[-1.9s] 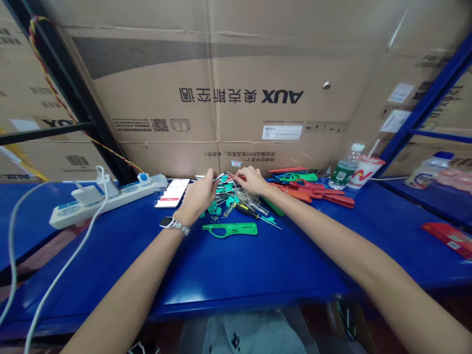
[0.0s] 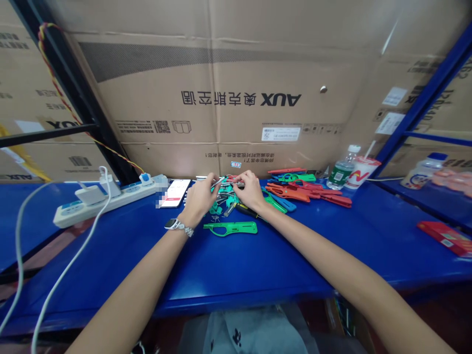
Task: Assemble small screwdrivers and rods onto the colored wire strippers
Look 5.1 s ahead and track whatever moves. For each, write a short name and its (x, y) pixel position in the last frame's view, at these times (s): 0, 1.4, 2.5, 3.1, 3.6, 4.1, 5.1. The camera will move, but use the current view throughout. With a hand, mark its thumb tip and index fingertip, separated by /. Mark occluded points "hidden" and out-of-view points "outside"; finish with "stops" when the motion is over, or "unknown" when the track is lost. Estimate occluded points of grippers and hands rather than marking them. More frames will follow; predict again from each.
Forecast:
silver metal rod with white wires: (216, 184) (214, 183) (215, 185) (213, 192) (208, 203) (205, 198) (205, 213)
left hand: (218, 184)/(217, 182) (219, 183)/(216, 181) (218, 184)/(216, 182) (222, 191)/(220, 188) (221, 202)/(222, 199) (216, 195)/(218, 191) (216, 212)/(220, 212)
right hand: (235, 184)/(233, 184) (229, 185)/(233, 186) (236, 181)/(232, 175) (241, 190)/(241, 188) (240, 209)/(240, 201) (238, 201)/(237, 198) (235, 218)/(232, 215)

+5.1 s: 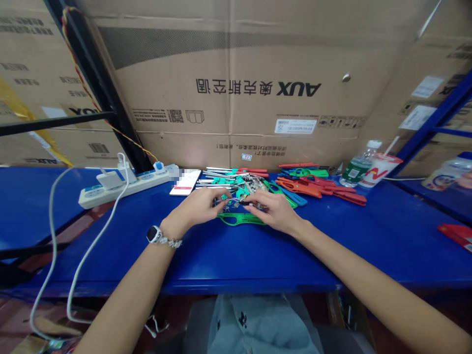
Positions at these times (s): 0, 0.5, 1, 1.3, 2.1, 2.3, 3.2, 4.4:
silver metal rod with white wires: (217, 202) (206, 207) (194, 213) (195, 212) (197, 210) (197, 210) (195, 211) (193, 210)
left hand: (228, 202)/(231, 202) (227, 215)/(226, 214) (246, 228)/(242, 212) (241, 224)/(242, 218) (231, 214)/(236, 213) (227, 213)/(233, 214) (234, 214)/(236, 213) (241, 211)/(236, 220)
right hand: (247, 208)/(244, 205) (244, 203)/(246, 208) (242, 211)/(244, 215) (245, 217)/(243, 209) (247, 207)/(245, 204) (251, 216)/(247, 215) (248, 220)/(245, 219) (248, 220)/(245, 215)

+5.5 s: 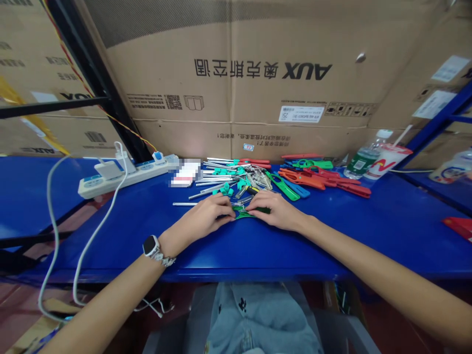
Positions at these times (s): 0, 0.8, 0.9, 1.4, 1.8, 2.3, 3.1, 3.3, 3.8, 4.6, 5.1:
small clear cylinder: (244, 200) (244, 200) (244, 200) (244, 200) (244, 200) (244, 200) (248, 201) (245, 200) (257, 210) (259, 210) (261, 208)
left hand: (234, 217)/(235, 220) (235, 218)/(235, 221) (235, 218)/(235, 222) (235, 218)/(235, 221) (238, 214)/(239, 211) (240, 217)/(244, 221) (243, 222)/(247, 225) (243, 221)/(245, 225) (241, 221)/(244, 223) (241, 220)/(244, 220) (249, 215)/(250, 207)
right hand: (248, 212)/(245, 213) (253, 218)/(247, 216) (254, 218)/(246, 215) (253, 219)/(242, 215) (253, 219)/(242, 216) (253, 220)/(246, 218) (255, 203)/(247, 201) (247, 202)/(241, 202) (259, 214)/(253, 206) (259, 212)/(246, 204) (258, 215)/(246, 202)

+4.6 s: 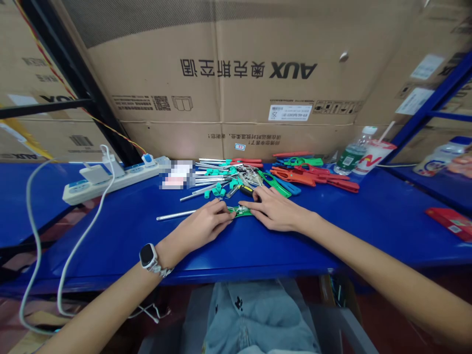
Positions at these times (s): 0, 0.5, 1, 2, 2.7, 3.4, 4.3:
green plastic handle casing: (243, 211) (242, 212) (239, 211) (231, 212) (231, 212) (235, 211) (237, 213)
silver metal rod with white wires: (179, 214) (177, 214) (179, 213) (175, 214) (167, 221) (163, 223) (163, 224)
left hand: (233, 220)/(237, 220) (241, 215)/(242, 207) (234, 212)/(236, 199) (224, 209)/(227, 209) (220, 207)/(224, 211) (214, 213)/(228, 212) (215, 213)/(228, 212)
right hand: (251, 211)/(239, 204) (250, 214)/(238, 202) (245, 223)/(238, 207) (232, 207)/(230, 210) stops

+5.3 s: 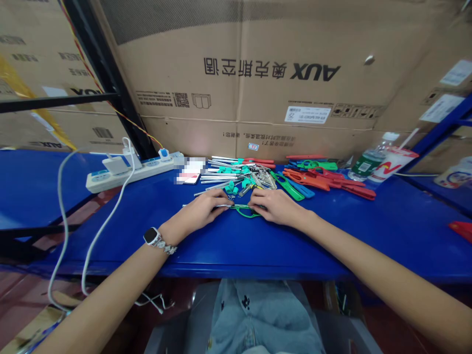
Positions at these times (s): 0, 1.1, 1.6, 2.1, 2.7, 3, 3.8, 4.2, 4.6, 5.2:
green plastic handle casing: (249, 210) (247, 210) (248, 210) (247, 210) (249, 210) (248, 210) (249, 210) (250, 210) (250, 210) (260, 210)
left hand: (228, 206)/(234, 207) (231, 208)/(238, 206) (234, 205)/(235, 205) (231, 206)/(238, 207) (226, 207)/(241, 207) (230, 207)/(238, 207) (237, 208)/(243, 209) (233, 207)/(243, 207) (230, 206)/(245, 201) (230, 209)/(246, 201)
right hand: (251, 206)/(251, 209) (250, 206)/(250, 209) (251, 206)/(251, 209) (251, 206)/(251, 209) (251, 206)/(251, 209) (251, 206)/(251, 209) (251, 205)/(249, 206) (253, 206)/(252, 209) (254, 205)/(252, 207) (271, 190)/(265, 190)

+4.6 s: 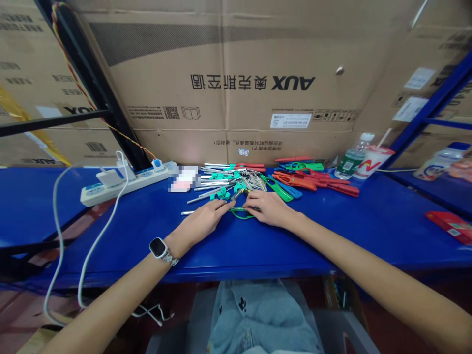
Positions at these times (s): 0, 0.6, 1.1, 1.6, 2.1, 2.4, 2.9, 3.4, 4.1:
small teal plastic piece: hidden hidden (274, 203) (274, 203) (272, 201) (270, 199) (267, 189) (264, 189) (257, 193)
small dark metal insert: hidden hidden hidden hidden (248, 187) (259, 189) (266, 185) (261, 191) (253, 195)
left hand: (223, 211)/(237, 205) (222, 214)/(237, 206) (264, 182)/(268, 183) (251, 181)/(255, 183) (248, 188)/(251, 189) (259, 190)/(261, 193) (266, 196)/(275, 188) (265, 193)/(262, 192) (258, 199)/(262, 197)
right hand: (245, 208)/(244, 211) (260, 194)/(256, 194) (275, 191)/(275, 190) (279, 189)/(277, 191) (276, 201)/(271, 201) (275, 204)/(270, 203) (269, 191)/(266, 189) (267, 190)/(264, 189) (261, 197)/(261, 192)

